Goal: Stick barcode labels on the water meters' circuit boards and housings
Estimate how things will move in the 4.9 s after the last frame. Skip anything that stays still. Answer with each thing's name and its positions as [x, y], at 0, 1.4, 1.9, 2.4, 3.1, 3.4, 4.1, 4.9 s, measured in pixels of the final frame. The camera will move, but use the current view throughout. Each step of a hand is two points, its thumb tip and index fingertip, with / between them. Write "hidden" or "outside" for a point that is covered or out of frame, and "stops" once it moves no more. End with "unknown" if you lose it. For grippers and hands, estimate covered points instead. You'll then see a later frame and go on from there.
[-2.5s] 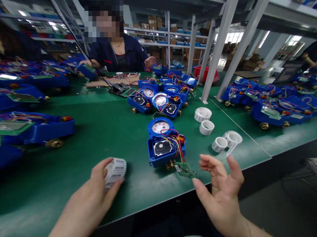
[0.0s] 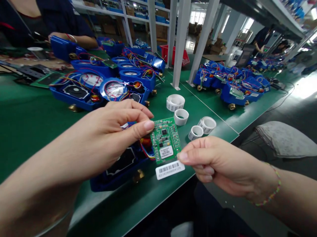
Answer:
green circuit board: [165, 140] [163, 138] [159, 118] [160, 116] stops
white barcode label: [170, 170] [165, 162] [171, 198] [138, 184] [138, 180] [137, 179] [135, 177] [136, 176]
left hand: [154, 125]/[149, 139] [152, 126]/[151, 134] [141, 113]/[140, 123] [148, 113]/[143, 118] [150, 113]/[145, 115] stops
right hand: [172, 162]/[186, 168] [168, 156]/[181, 163] [178, 182]/[183, 192] [151, 177]/[150, 183] [150, 173]/[149, 182] [150, 173]/[149, 181] [148, 171]/[148, 178] [140, 178]/[151, 168]

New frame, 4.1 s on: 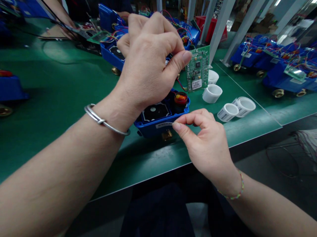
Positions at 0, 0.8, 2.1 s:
blue water meter: [160, 112] [160, 112] [153, 106]
green circuit board: [197, 68] [197, 68] [200, 106]
white barcode label: [164, 124] [166, 123] [159, 121]
left hand: [189, 58]/[180, 63] [189, 57]/[179, 63] [132, 116]/[125, 96]
right hand: [177, 123]/[175, 129] [169, 126]/[181, 119] [174, 119]/[173, 98]

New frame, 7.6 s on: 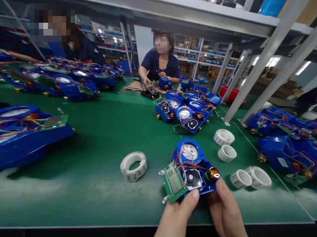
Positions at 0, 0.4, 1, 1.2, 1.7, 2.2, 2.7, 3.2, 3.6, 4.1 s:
blue water meter: [193, 168] [190, 168] [191, 165] [193, 166] [206, 156] stops
green circuit board: [174, 182] [168, 180] [169, 175] [168, 174] [172, 175] [199, 170] [222, 155] [228, 155] [232, 160] [236, 164]
left hand: [194, 187]/[191, 169] [165, 198]/[152, 171] [170, 186]/[156, 158] [168, 191]/[155, 159] [160, 189]/[151, 152] [175, 183]/[170, 143] [199, 174]/[200, 153] [214, 171]/[212, 147] [228, 174]/[221, 144] [225, 172]/[226, 151]
right hand: [217, 181]/[208, 167] [213, 180]/[207, 167] [213, 183]/[211, 166] [213, 186]/[212, 168] [185, 193]/[176, 160] [192, 192]/[209, 142] [218, 183]/[220, 136] [228, 195]/[222, 138] [233, 200]/[225, 142] [231, 207]/[250, 143]

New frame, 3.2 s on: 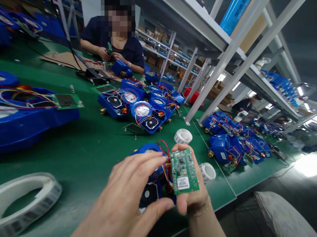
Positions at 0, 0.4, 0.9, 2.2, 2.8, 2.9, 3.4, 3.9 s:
large roll of barcode labels: [26, 201] [26, 201] [26, 201] [26, 201] [26, 201] [26, 201] [20, 213] [94, 204]
green circuit board: [184, 170] [189, 174] [192, 177] [193, 179] [193, 182] [198, 189] [197, 193] [198, 194]
left hand: [167, 195]/[166, 163] [183, 195]/[178, 157] [180, 191]/[183, 165] [174, 193]/[176, 173] [178, 199]/[180, 176] [180, 212]/[178, 183] outside/[25, 215] [78, 234]/[90, 220]
right hand: [180, 231]/[180, 148] [186, 230]/[183, 151] [184, 236]/[205, 149] [193, 208]/[213, 162] [196, 213]/[218, 168] [196, 212]/[221, 171] [196, 216]/[221, 177] [195, 217]/[219, 177]

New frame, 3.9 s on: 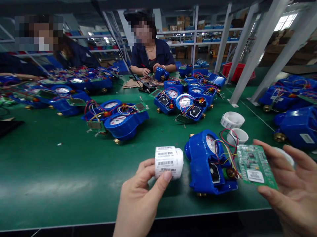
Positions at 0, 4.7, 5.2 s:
roll of barcode labels: [283, 157] [287, 152] [267, 144]
right hand: [254, 185]/[288, 151] [301, 167]/[302, 173] [277, 153]/[267, 155]

